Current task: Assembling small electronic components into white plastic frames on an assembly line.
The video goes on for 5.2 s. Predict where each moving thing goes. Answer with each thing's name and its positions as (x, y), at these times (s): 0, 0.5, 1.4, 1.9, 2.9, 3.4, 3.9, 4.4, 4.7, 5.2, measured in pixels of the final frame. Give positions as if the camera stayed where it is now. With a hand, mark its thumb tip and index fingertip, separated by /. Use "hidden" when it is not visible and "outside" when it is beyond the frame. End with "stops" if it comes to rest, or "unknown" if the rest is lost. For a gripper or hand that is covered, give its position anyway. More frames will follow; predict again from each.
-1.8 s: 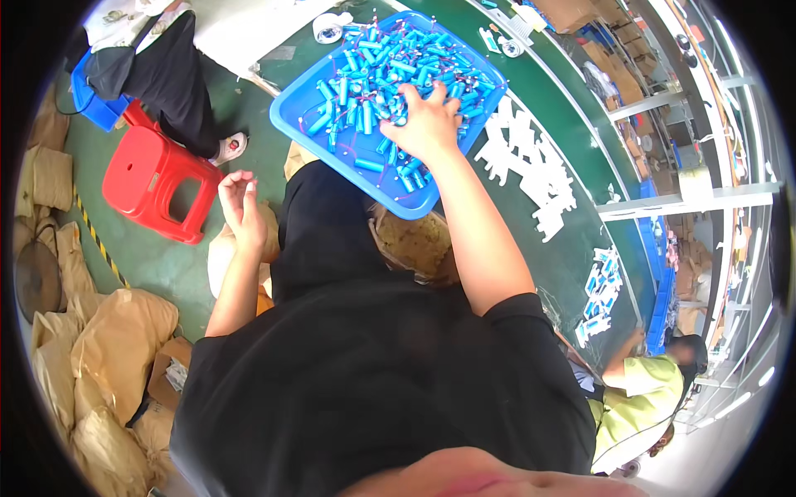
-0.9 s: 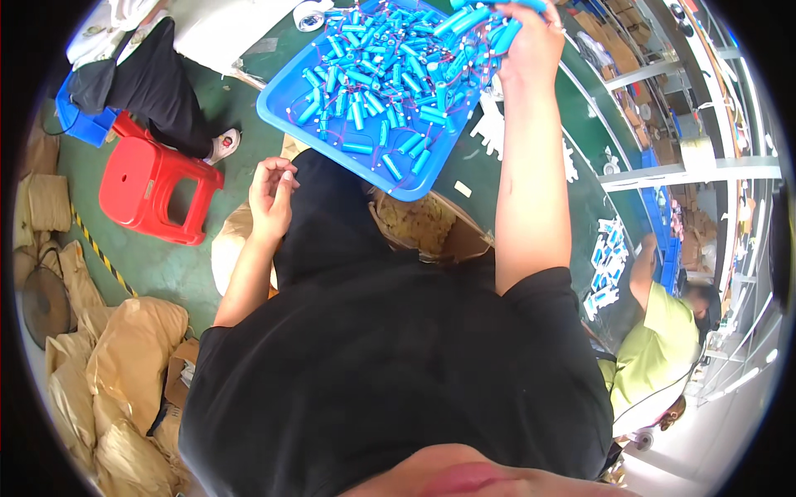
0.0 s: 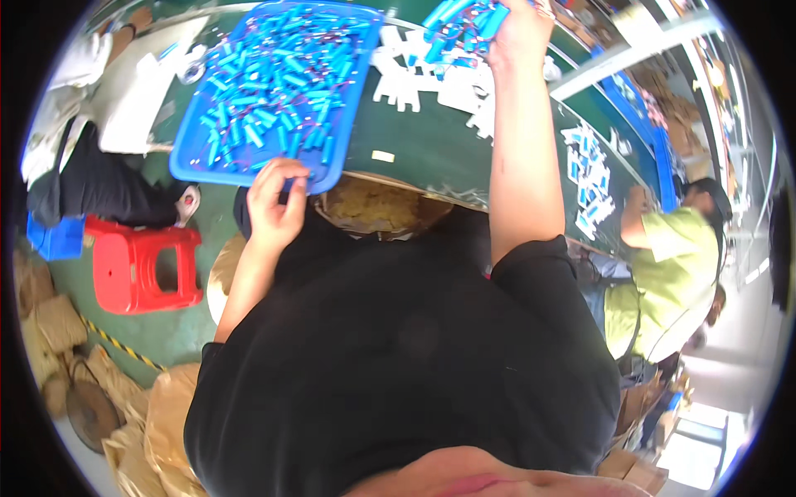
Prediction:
bunch of blue wired batteries: (463, 27) (562, 114) (540, 127) (545, 132) stops
white plastic frame: hidden hidden (484, 157) (465, 164) (456, 180) (461, 182) (465, 180) (467, 189) (467, 182) (464, 177)
blue wired battery: hidden hidden hidden hidden hidden (501, 146) (488, 160) (486, 168) (487, 174) (471, 183)
yellow adhesive backing strip: hidden hidden hidden hidden hidden hidden hidden hidden (468, 153) (393, 224)
left hand: (300, 178)/(301, 173) (388, 171)/(399, 164) (468, 190)/(482, 169) (439, 164)/(468, 148) (449, 186)/(454, 175) (456, 186)/(456, 188) (450, 183)/(455, 181) (459, 177)/(463, 169) (461, 166)/(463, 157) (385, 222)/(383, 218)
right hand: outside (567, 101)/(579, 101) (545, 106)/(557, 98) (563, 114)/(565, 102) (558, 118)/(561, 95) (518, 136)/(515, 122) (492, 171)/(497, 167) (485, 182)/(488, 162) (486, 188)/(489, 169) (473, 198)/(471, 179)

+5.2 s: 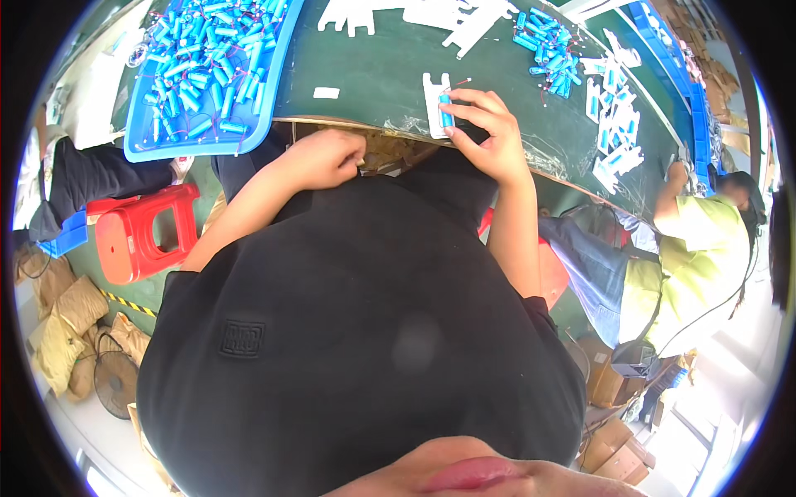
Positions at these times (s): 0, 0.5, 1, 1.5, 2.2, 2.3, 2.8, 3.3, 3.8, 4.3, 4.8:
white plastic frame: (437, 106) (456, 110) (605, 109) hidden hidden hidden hidden hidden hidden hidden hidden
blue wired battery: (446, 112) (457, 117) (603, 116) hidden hidden hidden hidden hidden hidden hidden hidden
white plastic frame: (474, 29) (474, 29) (472, 22) (432, 78) (428, 98) (427, 99) (422, 108) (421, 91) (421, 91) (442, 97) (608, 106)
blue wired battery: hidden hidden hidden (526, 71) (478, 107) (479, 106) (468, 103) (457, 106) (421, 101) (446, 108) (605, 114)
left hand: (350, 164)/(350, 160) (351, 161)/(359, 157) (462, 89)/(477, 55) (430, 109)/(415, 100) (407, 99)/(416, 94) (410, 97)/(420, 91) (421, 99)/(431, 90) (420, 128)/(420, 130) (343, 147)/(345, 140) (371, 168)/(378, 176) (358, 56)/(377, 31)
right hand: (451, 131)/(444, 107) (451, 144)/(458, 115) (589, 105)/(599, 102) (528, 68)/(531, 67) (487, 105)/(493, 99) (483, 115)/(487, 104) (464, 119)/(468, 95) (456, 123)/(458, 99) (420, 119)/(422, 98) (436, 127)/(449, 105) (592, 109)/(599, 102)

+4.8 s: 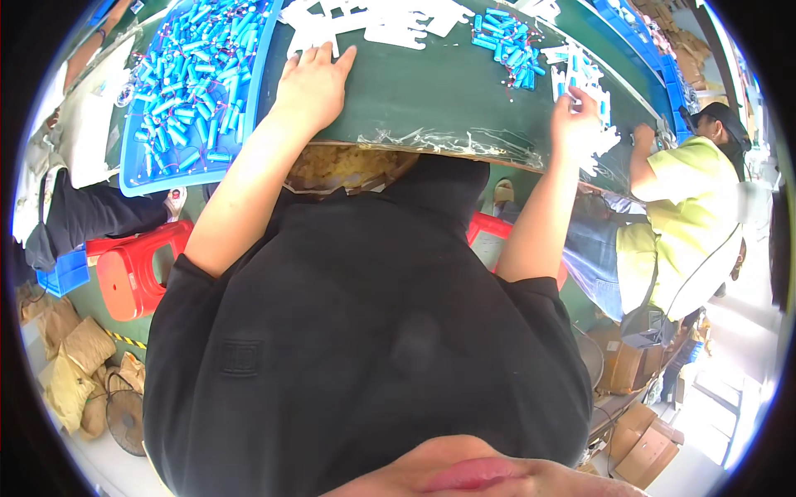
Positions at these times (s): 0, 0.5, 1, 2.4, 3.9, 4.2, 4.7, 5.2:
white plastic frame: (311, 40) (328, 69) hidden (382, 117) (381, 125) stops
blue wired battery: hidden hidden hidden hidden (479, 94) (466, 82) (468, 78) (467, 72)
left hand: (330, 78)/(346, 52) (344, 99)/(338, 79) (324, 72)/(339, 48) (380, 127)/(381, 117) (462, 93)/(469, 86) (456, 66)/(461, 59) (456, 64)/(465, 46) (455, 70)/(467, 53)
right hand: (562, 99)/(568, 91) (508, 81)/(529, 77) (526, 80)/(528, 79) (543, 47)/(539, 50) (511, 72)/(506, 63) (493, 66)/(471, 65) (506, 73)/(487, 72) (466, 80)/(472, 67)

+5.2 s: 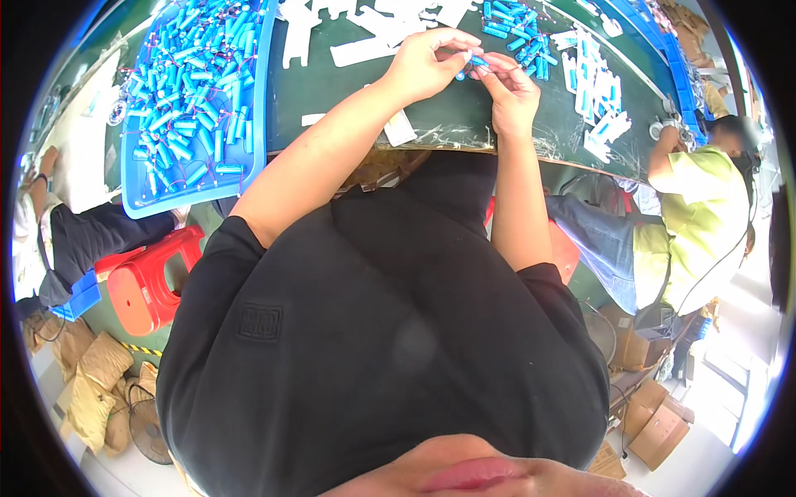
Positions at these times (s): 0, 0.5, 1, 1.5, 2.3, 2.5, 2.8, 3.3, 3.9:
white plastic frame: (396, 122) (396, 122) (400, 121) (396, 106) (392, 105) (393, 102) (393, 102) (399, 108) hidden
blue wired battery: (479, 62) (506, 53) (455, 121) (453, 120) (446, 108) (446, 101) (405, 107) (401, 118) hidden
yellow adhesive backing strip: hidden hidden hidden hidden (404, 92) (415, 104) (367, 187) hidden hidden
left hand: (466, 60)/(477, 43) (469, 78)/(485, 41) (409, 125)/(411, 86) (387, 124)/(387, 121) (389, 97)/(394, 87) (403, 115)/(404, 113) (354, 183)/(357, 183) (342, 178)/(345, 173) (346, 89)/(345, 59)
right hand: (478, 70)/(483, 57) (517, 64)/(529, 55) (465, 108)/(463, 103) (458, 130)/(450, 106) (444, 121)/(445, 100) (441, 116)/(439, 94) (412, 123)/(402, 99) (407, 142)/(398, 115) (518, 91)/(523, 78)

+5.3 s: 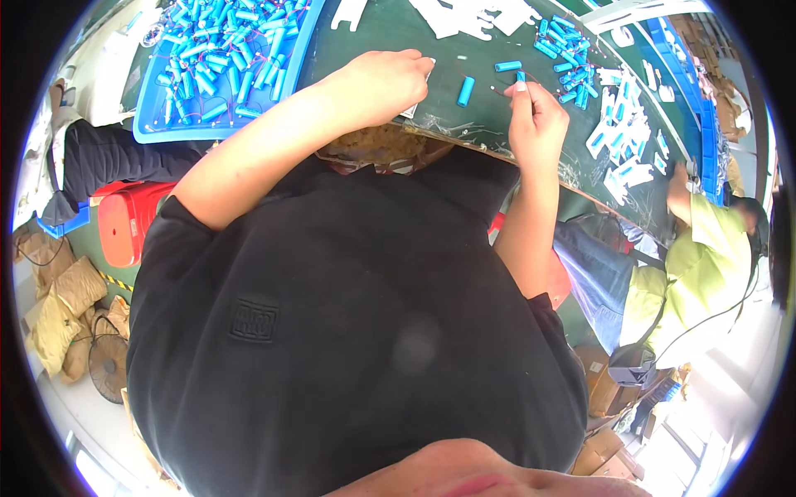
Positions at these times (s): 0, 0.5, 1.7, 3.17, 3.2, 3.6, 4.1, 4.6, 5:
white plastic frame: (414, 97) (411, 88) (509, 84) hidden hidden hidden hidden hidden hidden
blue wired battery: (465, 91) (464, 87) (510, 96) hidden hidden hidden hidden hidden hidden
white plastic frame: (351, 11) (351, 11) (351, 11) (357, 2) (359, 2) (433, 81) (427, 90) (426, 94) (422, 89)
blue wired battery: (521, 81) (519, 81) hidden (492, 96) (493, 96) (478, 95) (475, 97) (479, 93) (472, 94)
left hand: (398, 91)/(403, 84) (412, 70)/(416, 66) (362, 144)/(363, 136) (385, 36)/(392, 17) (384, 41)/(391, 22) (415, 96)/(417, 87) (413, 96)/(415, 93) (412, 89)/(420, 82) (415, 74)/(419, 64)
right hand: (515, 85)/(510, 88) (457, 102)/(462, 78) (495, 111)/(512, 94) (498, 90)/(490, 76) (495, 92)/(489, 78) (476, 92)/(483, 76) (474, 100)/(476, 91) (479, 109)/(480, 86) (468, 109)/(471, 87)

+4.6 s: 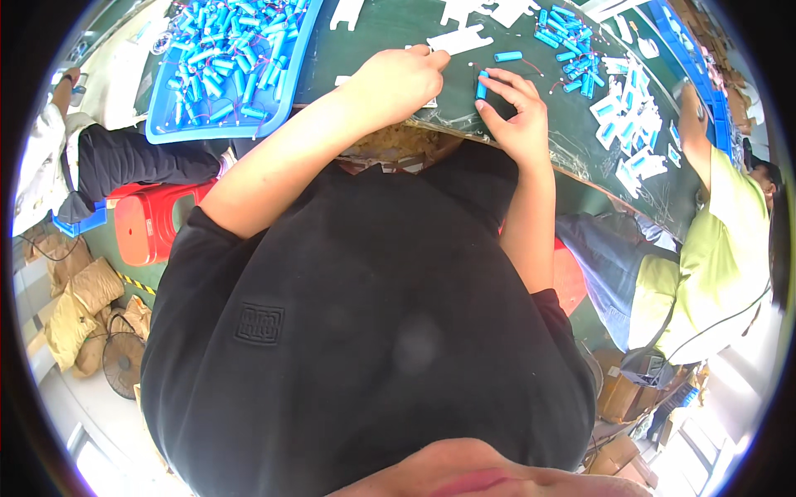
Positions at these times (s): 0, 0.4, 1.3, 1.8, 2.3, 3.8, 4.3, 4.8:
white plastic frame: (428, 89) (419, 83) (424, 82) (618, 117) hidden hidden hidden hidden
blue wired battery: (481, 87) (473, 88) (429, 93) (626, 121) hidden hidden hidden hidden
white plastic frame: (460, 40) (460, 40) (460, 40) (472, 39) (450, 77) (442, 74) (442, 74) (488, 74)
blue wired battery: (509, 56) (509, 56) (509, 56) (509, 56) (508, 59) (485, 77) (441, 84) (491, 83)
left hand: (414, 85)/(422, 78) (412, 69)/(414, 58) (367, 156)/(391, 152) (444, 70)/(468, 52) (434, 101)/(440, 94) (416, 98)/(418, 96) (339, 124)/(340, 109) (380, 143)/(387, 135)
right hand: (483, 103)/(481, 79) (470, 103)/(471, 80) (433, 119)/(428, 91) (615, 106)/(630, 99) (515, 63)/(507, 44) (470, 95)/(483, 75) (443, 104)/(442, 83) (484, 105)/(496, 85)

